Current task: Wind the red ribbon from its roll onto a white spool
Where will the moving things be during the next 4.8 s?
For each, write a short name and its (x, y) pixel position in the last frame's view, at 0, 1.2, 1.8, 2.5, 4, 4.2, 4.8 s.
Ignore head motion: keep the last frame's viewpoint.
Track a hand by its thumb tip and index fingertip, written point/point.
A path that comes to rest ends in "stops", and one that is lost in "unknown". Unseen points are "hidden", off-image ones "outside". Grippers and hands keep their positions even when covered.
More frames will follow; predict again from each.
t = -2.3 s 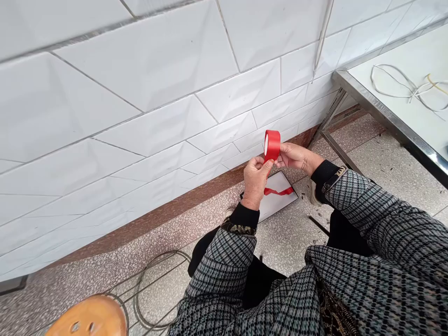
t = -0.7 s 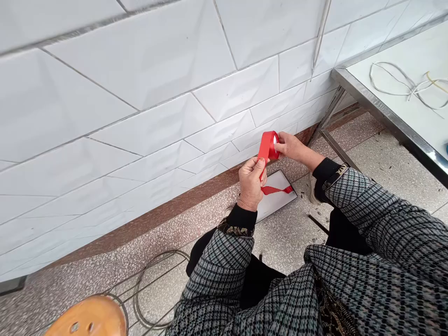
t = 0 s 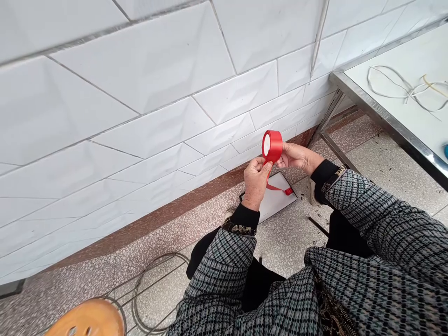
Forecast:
left hand: (273, 161)/(268, 163) (273, 158)/(269, 165) (276, 162)/(271, 171) (277, 166)/(269, 154) (275, 162)/(268, 170) (279, 164)/(272, 171) (275, 166)/(265, 154)
right hand: (264, 147)/(268, 152) (274, 141)/(275, 142) (263, 144)/(267, 152) (263, 153)/(267, 159) (269, 148)/(269, 150) (267, 147)/(267, 150) (258, 150)/(258, 153)

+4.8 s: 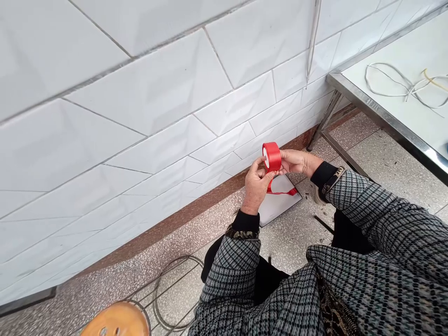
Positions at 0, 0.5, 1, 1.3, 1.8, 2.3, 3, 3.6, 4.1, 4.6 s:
left hand: (278, 170)/(268, 158) (275, 173)/(268, 163) (269, 163)/(264, 164) (270, 163)/(271, 173) (276, 165)/(273, 172) (276, 171)/(269, 159) (273, 164)/(268, 169) (275, 166)/(275, 171) (279, 166)/(278, 174) (277, 170)/(268, 159)
right hand: (260, 155)/(260, 158) (266, 164)/(266, 159) (273, 158)/(273, 153) (272, 156)/(272, 155) (267, 152)/(267, 157) (263, 157)/(267, 166) (278, 154)/(276, 151) (271, 155)/(273, 155) (266, 152)/(268, 156) (263, 156)/(260, 160)

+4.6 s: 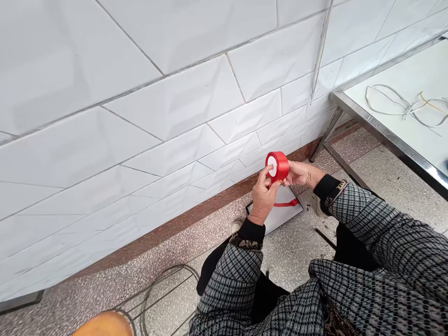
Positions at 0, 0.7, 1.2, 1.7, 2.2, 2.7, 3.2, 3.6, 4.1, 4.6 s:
white spool of red ribbon: (277, 166) (272, 170) (277, 160) (278, 164) (279, 167) (274, 168) (279, 159) (279, 163) (278, 159) (281, 157)
left hand: (281, 180)/(272, 169) (278, 182)/(271, 171) (276, 175)/(273, 183) (280, 179)/(277, 188) (277, 182)/(274, 169) (281, 183)/(272, 169) (282, 180)/(276, 186) (262, 181)/(258, 186) (279, 179)/(272, 186) (283, 175)/(281, 181)
right hand: (268, 165)/(264, 169) (268, 172)/(269, 169) (271, 160)/(274, 164) (266, 159)/(266, 168) (266, 164)/(267, 172) (269, 170)/(270, 168) (278, 161)/(278, 158) (279, 164)/(282, 160) (275, 159)/(277, 161) (272, 154)/(271, 160)

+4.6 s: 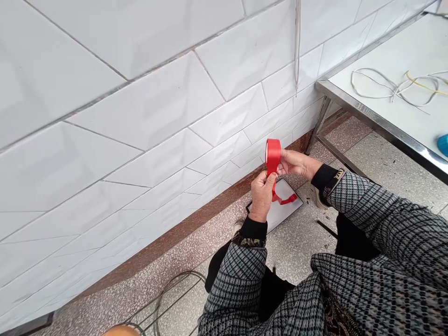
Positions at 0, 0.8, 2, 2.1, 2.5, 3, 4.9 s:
white spool of red ribbon: (273, 153) (274, 158) (274, 158) (274, 159) (273, 161) (267, 163) (270, 160)
left hand: (277, 171)/(276, 178) (278, 178)/(271, 161) (276, 173)/(271, 182) (275, 175)/(267, 174) (276, 176)/(269, 164) (275, 174)/(265, 167) (273, 174)/(265, 162)
right hand: (263, 151)/(263, 157) (261, 158)/(265, 162) (262, 157)/(265, 163) (261, 159)/(264, 164) (260, 161)/(267, 167) (265, 167)/(265, 163) (258, 160)/(260, 166)

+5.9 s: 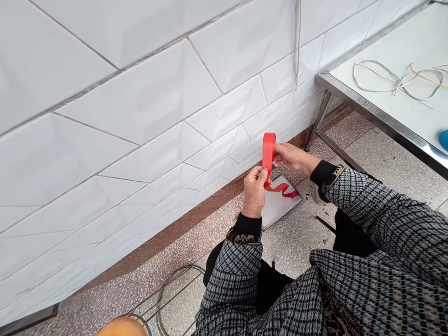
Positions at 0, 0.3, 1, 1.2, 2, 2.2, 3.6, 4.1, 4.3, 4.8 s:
white spool of red ribbon: (270, 147) (268, 152) (268, 159) (267, 159) (269, 155) (270, 151) (271, 158) (268, 162) (267, 158) (270, 152)
left hand: (268, 164)/(264, 173) (271, 165)/(267, 173) (272, 173)/(265, 161) (273, 172)/(264, 161) (268, 166)/(259, 166) unknown
right hand: (267, 150)/(267, 153) (264, 153)/(261, 156) (257, 158)/(256, 165) (259, 158)/(258, 167) (268, 158)/(269, 152) (270, 152)/(269, 153) (260, 157)/(265, 163) (262, 167)/(263, 164) (266, 159)/(267, 160) (268, 154)/(267, 157)

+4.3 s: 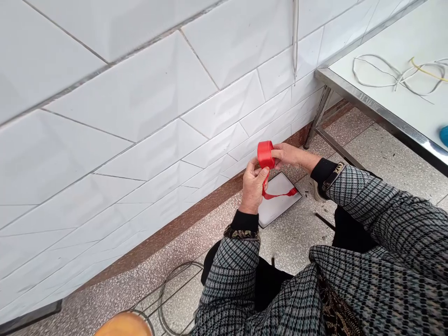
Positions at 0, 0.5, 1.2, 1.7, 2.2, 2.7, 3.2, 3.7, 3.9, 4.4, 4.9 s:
white spool of red ribbon: (266, 155) (268, 149) (270, 150) (269, 154) (265, 153) (271, 142) (271, 143) (269, 154) (268, 155) (270, 147) (268, 151)
left hand: (270, 165)/(262, 159) (269, 162)/(266, 170) (271, 165)/(264, 164) (272, 170)/(264, 157) (270, 166)/(262, 159) (270, 163)/(262, 169) (270, 165)/(268, 174) (271, 170)/(265, 158) (275, 170)/(264, 159) (268, 161)/(261, 166) (272, 162)/(270, 173)
right hand: (264, 156)/(265, 157) (267, 152)/(266, 154) (261, 151)/(262, 156) (258, 155)/(262, 161) (268, 156)/(268, 153) (271, 146)/(269, 149) (264, 146)/(268, 151) (259, 155)/(263, 161) (259, 158)/(261, 162) (271, 150)/(273, 147) (262, 151)/(263, 156)

